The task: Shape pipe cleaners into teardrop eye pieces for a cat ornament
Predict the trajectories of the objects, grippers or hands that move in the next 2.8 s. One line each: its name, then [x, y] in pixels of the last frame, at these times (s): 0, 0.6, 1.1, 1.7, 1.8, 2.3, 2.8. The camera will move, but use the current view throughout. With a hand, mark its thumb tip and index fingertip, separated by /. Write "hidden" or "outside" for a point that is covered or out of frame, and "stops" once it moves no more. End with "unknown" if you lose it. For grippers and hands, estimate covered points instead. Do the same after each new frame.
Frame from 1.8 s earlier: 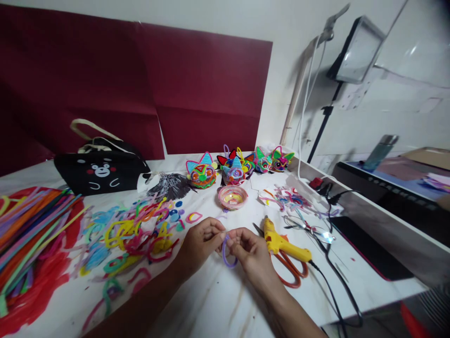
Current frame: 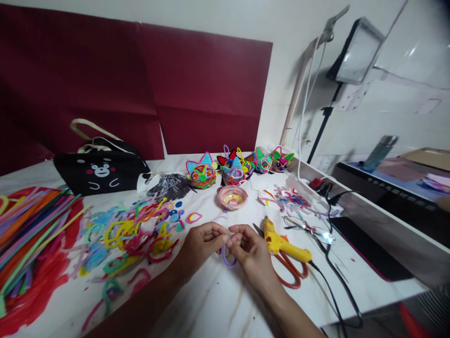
purple pipe cleaner teardrop loop: [229, 253] [225, 249] [215, 241] [229, 236] [234, 235] [240, 237] [241, 237]
left hand: [229, 237]/[228, 237] [228, 233]/[224, 236] [218, 225]/[213, 230] [230, 223]/[226, 226] [236, 222]/[233, 225] [241, 225]/[240, 228] [240, 226]/[240, 226]
right hand: [226, 240]/[230, 232] [227, 240]/[229, 230] [234, 294]/[225, 288] [240, 301]/[233, 306] stops

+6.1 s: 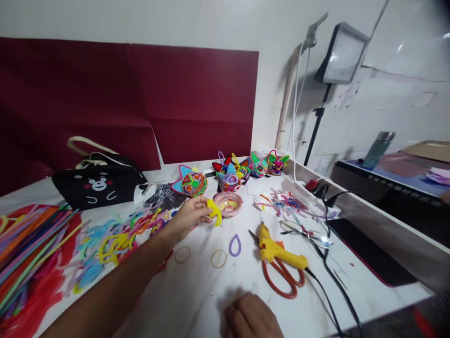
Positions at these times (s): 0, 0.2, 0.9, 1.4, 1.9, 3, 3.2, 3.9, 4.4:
twisted yellow pipe cleaner: [214, 210] [217, 237] [219, 251] [222, 254] [219, 262] [182, 260] stops
small pink bowl: [228, 204] [228, 204] [228, 204] [228, 204] [228, 204] [228, 203] [228, 191] [232, 198] [232, 198]
left hand: [216, 211]/[210, 205] [218, 235]/[212, 226] [218, 253]/[216, 240] [219, 254]/[215, 243] [223, 265]/[218, 256] [219, 202]/[217, 202] [221, 192]/[219, 197] [221, 216]/[221, 216] [211, 211]/[209, 210]
right hand: [236, 309]/[227, 320] [234, 299]/[226, 284] [229, 261]/[224, 265] [227, 255]/[233, 274] [222, 264]/[231, 281] [227, 307]/[227, 326] stops

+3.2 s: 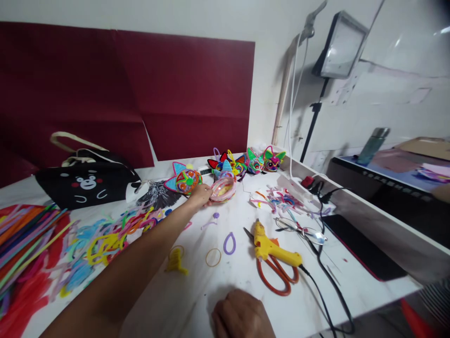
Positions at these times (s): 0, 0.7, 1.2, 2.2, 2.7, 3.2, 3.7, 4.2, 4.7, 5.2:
short lavender pipe cleaner: [209, 224] [209, 224] [209, 224] [209, 228] [220, 256] [217, 252] [213, 252] [217, 251] [212, 245] [208, 243]
left hand: [216, 189]/[214, 195] [216, 214]/[216, 214] [206, 209]/[204, 208] [215, 223]/[212, 225] [219, 261]/[219, 255] [212, 260]/[216, 261] [208, 254]/[212, 260] [209, 255]/[211, 259] [203, 250]/[205, 252] [200, 246]/[201, 252]
right hand: [219, 308]/[220, 326] [218, 308]/[220, 327] [219, 309]/[220, 328] [219, 312]/[218, 329] [224, 261]/[218, 263] [224, 256]/[223, 265] [221, 259]/[215, 259] [227, 254]/[225, 262] [225, 266]/[220, 265] [216, 269]/[214, 276]

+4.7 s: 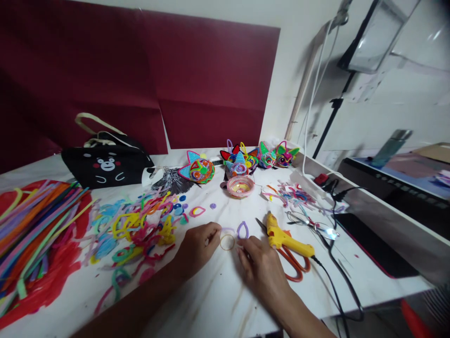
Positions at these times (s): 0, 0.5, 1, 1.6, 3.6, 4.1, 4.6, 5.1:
short lavender pipe cleaner: [228, 230] [222, 228] [222, 232] [220, 225] [213, 225] stops
bright green pipe cleaner: hidden hidden hidden hidden hidden hidden [131, 179] [161, 194]
left hand: [219, 234]/[221, 236] [216, 230]/[216, 235] [214, 230]/[211, 239] [211, 223]/[212, 232] [140, 205]/[137, 209] [145, 205]/[139, 210] [135, 174]/[134, 178] [157, 197]/[161, 195]
right hand: [241, 249]/[235, 248] [230, 252]/[228, 258] [234, 251]/[229, 254] [232, 251]/[228, 258] [219, 248]/[214, 252] [219, 249]/[212, 254] [220, 249]/[213, 254] [222, 249]/[211, 248]

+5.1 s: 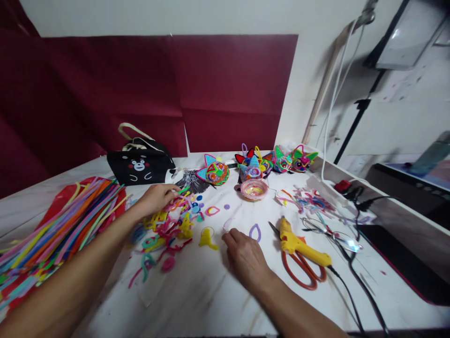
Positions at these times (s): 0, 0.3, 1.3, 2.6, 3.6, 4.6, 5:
bright green pipe cleaner: [182, 192] [216, 213] [251, 219] [256, 233] [258, 230] [249, 213] [174, 190]
left hand: [178, 195]/[182, 193] [204, 214]/[211, 214] [248, 227]/[241, 228] [262, 252]/[251, 249] [262, 241]/[251, 231] [242, 230]/[237, 224] [169, 205]/[163, 203]
right hand: [234, 247]/[224, 245] [234, 234]/[228, 215] [255, 233]/[254, 230] [255, 241]/[257, 244] [269, 284]/[260, 275] [265, 291]/[256, 281] [263, 292]/[254, 284]

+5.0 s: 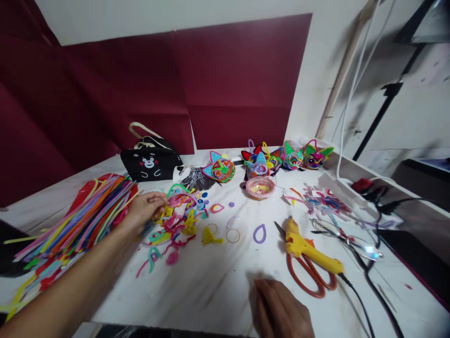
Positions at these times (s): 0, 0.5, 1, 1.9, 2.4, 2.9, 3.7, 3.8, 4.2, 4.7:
mint green pipe cleaner teardrop loop: hidden hidden [136, 195] [247, 215] [250, 221] stops
left hand: [173, 201]/[168, 199] [145, 209]/[140, 208] [134, 193]/[131, 192] [242, 214]/[245, 213] [195, 194]/[194, 196] [140, 211]/[140, 208] [146, 204]/[139, 207] [146, 202]/[140, 207] [146, 212]/[142, 212] [167, 232]/[163, 231]

